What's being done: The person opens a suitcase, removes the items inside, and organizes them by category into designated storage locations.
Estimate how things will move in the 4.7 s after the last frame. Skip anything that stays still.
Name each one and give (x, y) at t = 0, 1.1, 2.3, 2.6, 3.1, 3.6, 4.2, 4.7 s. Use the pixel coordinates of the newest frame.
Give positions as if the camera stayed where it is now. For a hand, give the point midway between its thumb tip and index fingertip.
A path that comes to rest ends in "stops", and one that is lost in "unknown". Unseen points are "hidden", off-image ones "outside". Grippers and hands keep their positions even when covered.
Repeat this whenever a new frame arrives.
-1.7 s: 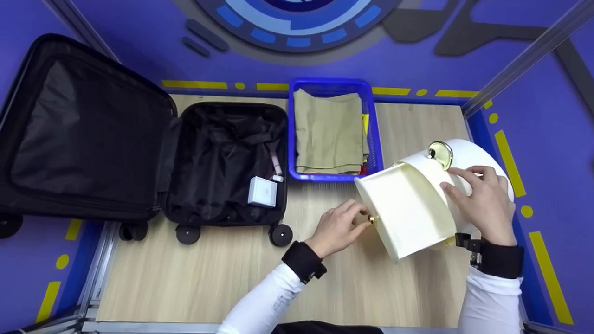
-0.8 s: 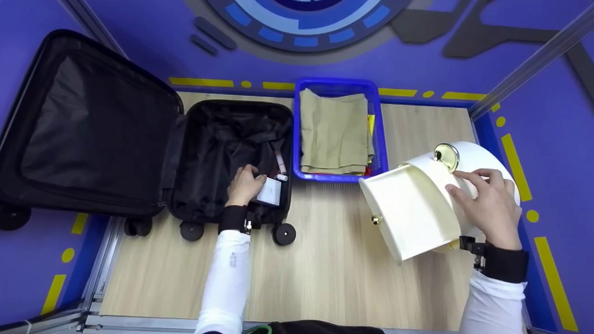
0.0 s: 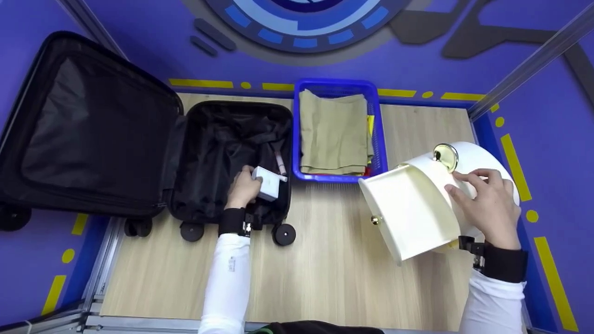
small white box: (267, 183) (397, 183) (406, 199) (407, 201) (415, 196) stops
left hand: (261, 176) (389, 170) (398, 194) (401, 188) (373, 192) (374, 225) (383, 223) (406, 215)

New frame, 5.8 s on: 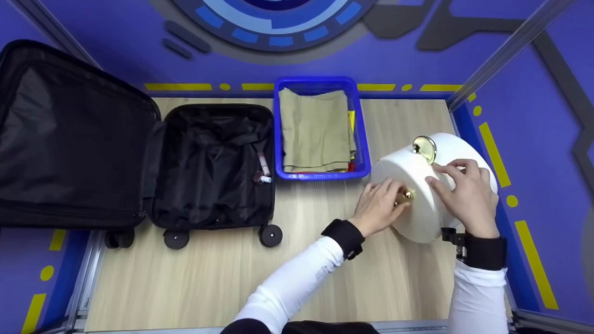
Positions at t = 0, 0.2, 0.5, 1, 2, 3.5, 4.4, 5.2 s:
left hand: (409, 200) (402, 207) (400, 208) (398, 211) (378, 226) (309, 167) (266, 180) (259, 174)

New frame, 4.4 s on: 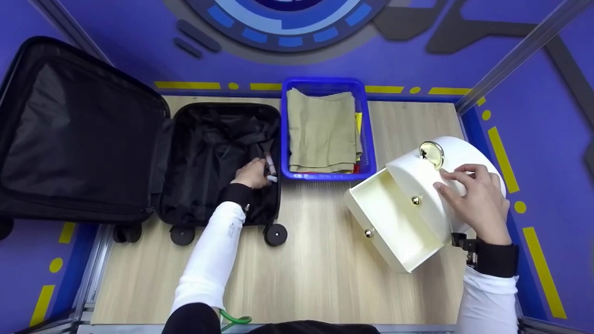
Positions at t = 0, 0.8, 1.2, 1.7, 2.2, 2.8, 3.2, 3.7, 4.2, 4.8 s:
small dark red bottle with white cap: (270, 177) (266, 171) (281, 144) (347, 158) (384, 198) (384, 202) (384, 206) (384, 211) stops
left hand: (271, 179) (265, 173) (283, 149) (347, 160) (385, 198) (384, 214) (382, 217) (385, 201) (366, 235) (373, 237)

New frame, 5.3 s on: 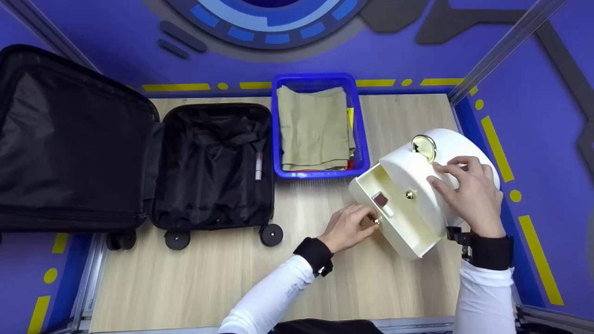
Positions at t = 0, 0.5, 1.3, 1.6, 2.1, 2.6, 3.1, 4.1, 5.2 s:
left hand: (379, 225) (392, 213) (398, 207) (390, 209) (389, 212) (389, 212) (385, 214) (356, 231) (288, 154)

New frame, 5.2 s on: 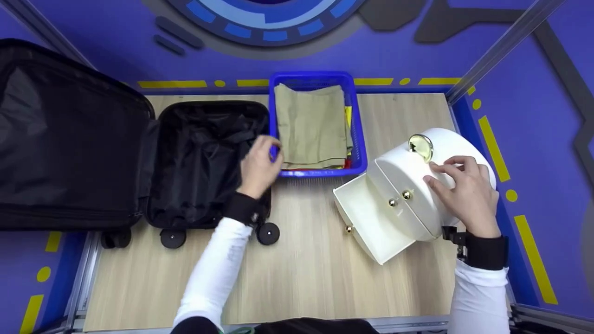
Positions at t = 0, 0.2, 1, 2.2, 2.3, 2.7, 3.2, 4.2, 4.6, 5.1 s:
slim pink cosmetic tube: (256, 165) (256, 165) hidden (295, 152) (310, 161) (359, 197) (374, 227) hidden hidden hidden
left hand: (285, 153) (270, 140) (264, 164) (306, 153) (320, 163) (363, 201) (375, 228) (348, 213) (343, 230) (354, 232)

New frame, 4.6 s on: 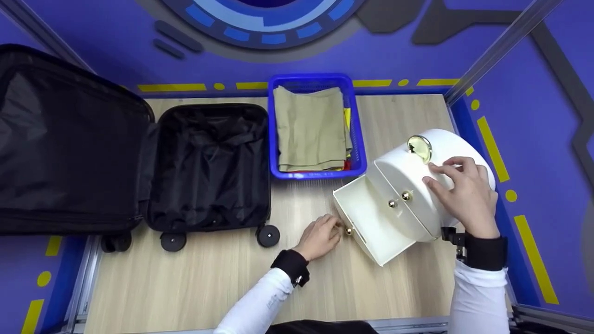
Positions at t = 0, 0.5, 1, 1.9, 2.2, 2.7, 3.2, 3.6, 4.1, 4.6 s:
white cosmetic organizer with gold-knobbed drawers: (428, 184) (428, 184) (429, 184) (428, 184) (428, 183) (428, 183) (429, 180) (430, 178) (420, 139) (404, 102)
left hand: (344, 232) (354, 233) (365, 227) (384, 213) (385, 213) (358, 207) (279, 206) (273, 219) (272, 221) (265, 217)
right hand: (431, 177) (431, 177) (432, 178) (430, 178) (431, 178) (429, 180) (400, 189) (399, 182) (407, 154) (401, 115)

